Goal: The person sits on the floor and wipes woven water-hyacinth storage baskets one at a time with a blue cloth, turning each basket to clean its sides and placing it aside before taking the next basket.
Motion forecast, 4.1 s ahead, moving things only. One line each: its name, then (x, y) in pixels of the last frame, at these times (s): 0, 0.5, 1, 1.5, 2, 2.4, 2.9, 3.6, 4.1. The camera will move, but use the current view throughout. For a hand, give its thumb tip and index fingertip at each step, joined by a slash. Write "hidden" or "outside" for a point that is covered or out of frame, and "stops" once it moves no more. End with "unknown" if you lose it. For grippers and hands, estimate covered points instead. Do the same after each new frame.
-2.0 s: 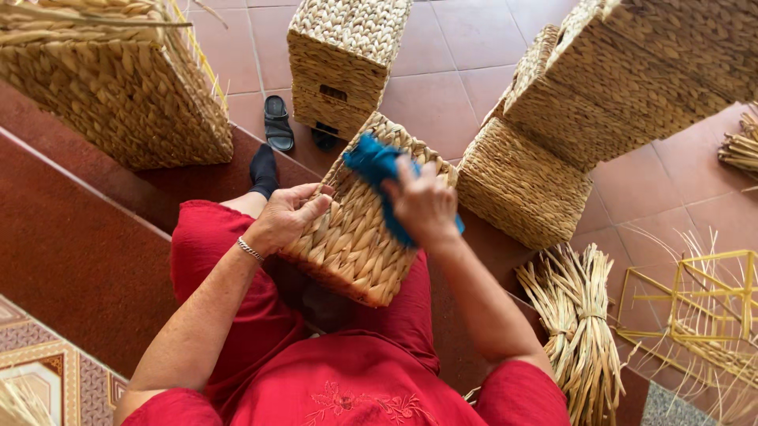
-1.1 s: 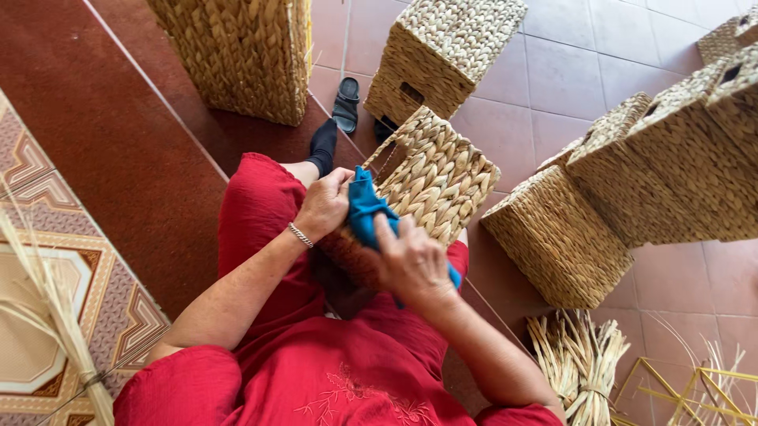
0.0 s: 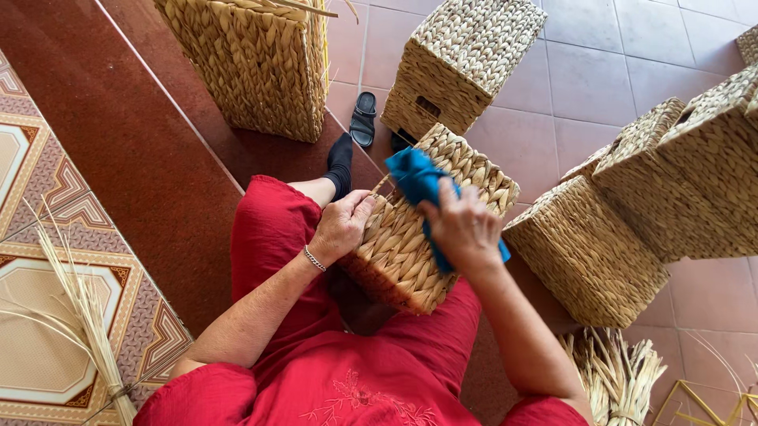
woven rectangular basket with handle slot: (424, 221) (423, 224) (421, 214) (429, 192) (415, 204) (421, 189) (412, 202) (417, 201) (428, 184)
blue cloth: (424, 189) (480, 158) (456, 165) (387, 219) (452, 139) (376, 210) (446, 143) (482, 128) (390, 202)
left hand: (370, 200)/(372, 195) (369, 201)/(373, 198) (362, 185)/(367, 187) (364, 173)/(368, 183) (358, 162)/(363, 178) (351, 158)/(364, 174) (363, 169)/(367, 168) (368, 166)/(372, 166) (372, 168)/(377, 171)
right hand: (424, 206)/(446, 183) (471, 157)/(499, 151) (435, 187)/(464, 173) (392, 251)/(402, 219) (443, 155)/(472, 142) (382, 235)/(399, 205) (432, 164)/(463, 159) (472, 137)/(500, 132) (400, 228)/(416, 200)

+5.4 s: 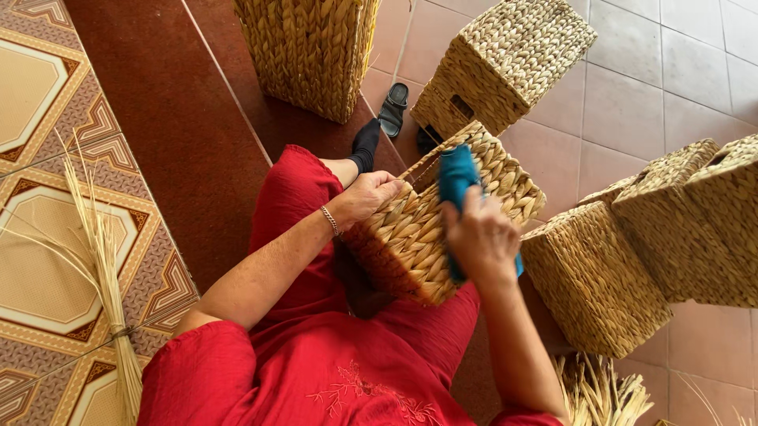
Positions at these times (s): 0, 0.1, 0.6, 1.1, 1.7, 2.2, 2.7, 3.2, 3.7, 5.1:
woven rectangular basket with handle slot: (438, 215) (453, 208) (441, 217) (454, 211) (439, 218) (439, 219) (444, 216) (437, 223) (440, 220) (449, 223)
blue cloth: (458, 187) (412, 214) (505, 165) (415, 219) (468, 201) (467, 200) (431, 212) (491, 168) (440, 195) (555, 214)
left hand: (401, 182)/(406, 189) (401, 181)/(406, 187) (406, 182)/(415, 194) (402, 187)/(404, 203) (404, 207)/(414, 208) (407, 204)/(413, 199) (420, 180)/(421, 194) (422, 182)/(418, 199) (419, 164)/(431, 181) (445, 157)/(437, 177)
right hand: (445, 208)/(474, 196) (405, 243)/(430, 220) (498, 170)/(527, 164) (423, 241)/(445, 214) (456, 218)/(485, 196) (456, 215)/(486, 194) (422, 242)/(448, 216) (486, 176)/(516, 173) (443, 201)/(466, 187) (578, 214)/(563, 206)

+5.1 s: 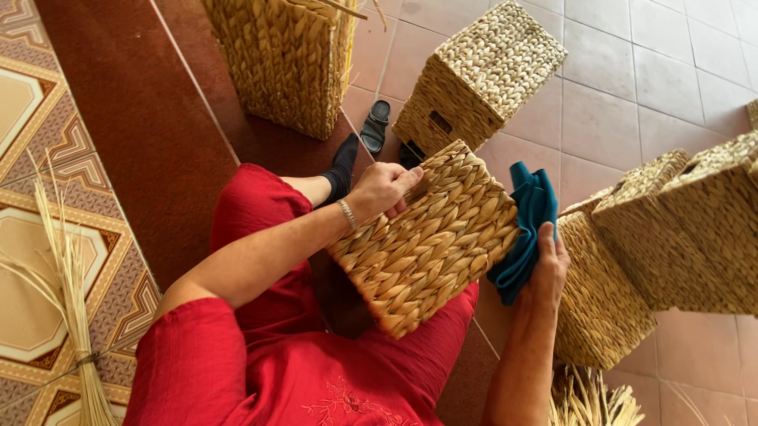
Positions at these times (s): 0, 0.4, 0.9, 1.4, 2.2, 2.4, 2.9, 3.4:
woven rectangular basket with handle slot: (424, 237) (432, 220) (412, 220) (412, 226) (408, 222) (412, 214) (405, 227) (407, 220)
blue cloth: (527, 225) (453, 272) (399, 295) (384, 215) (398, 209) (352, 255) (441, 163) (408, 185)
left hand: (416, 171)/(410, 191) (371, 209)/(379, 224) (357, 223)/(354, 233) (353, 226)/(349, 241) (341, 215)/(347, 233) (337, 209)/(342, 235) (337, 225)/(339, 242) (340, 237)/(338, 208)
right hand: (549, 225)/(535, 217) (457, 282)/(467, 269) (395, 293)/(406, 262) (394, 247)/(393, 221) (395, 240)/(402, 218) (352, 284)/(354, 257) (437, 182)/(448, 165) (388, 220)/(411, 195)

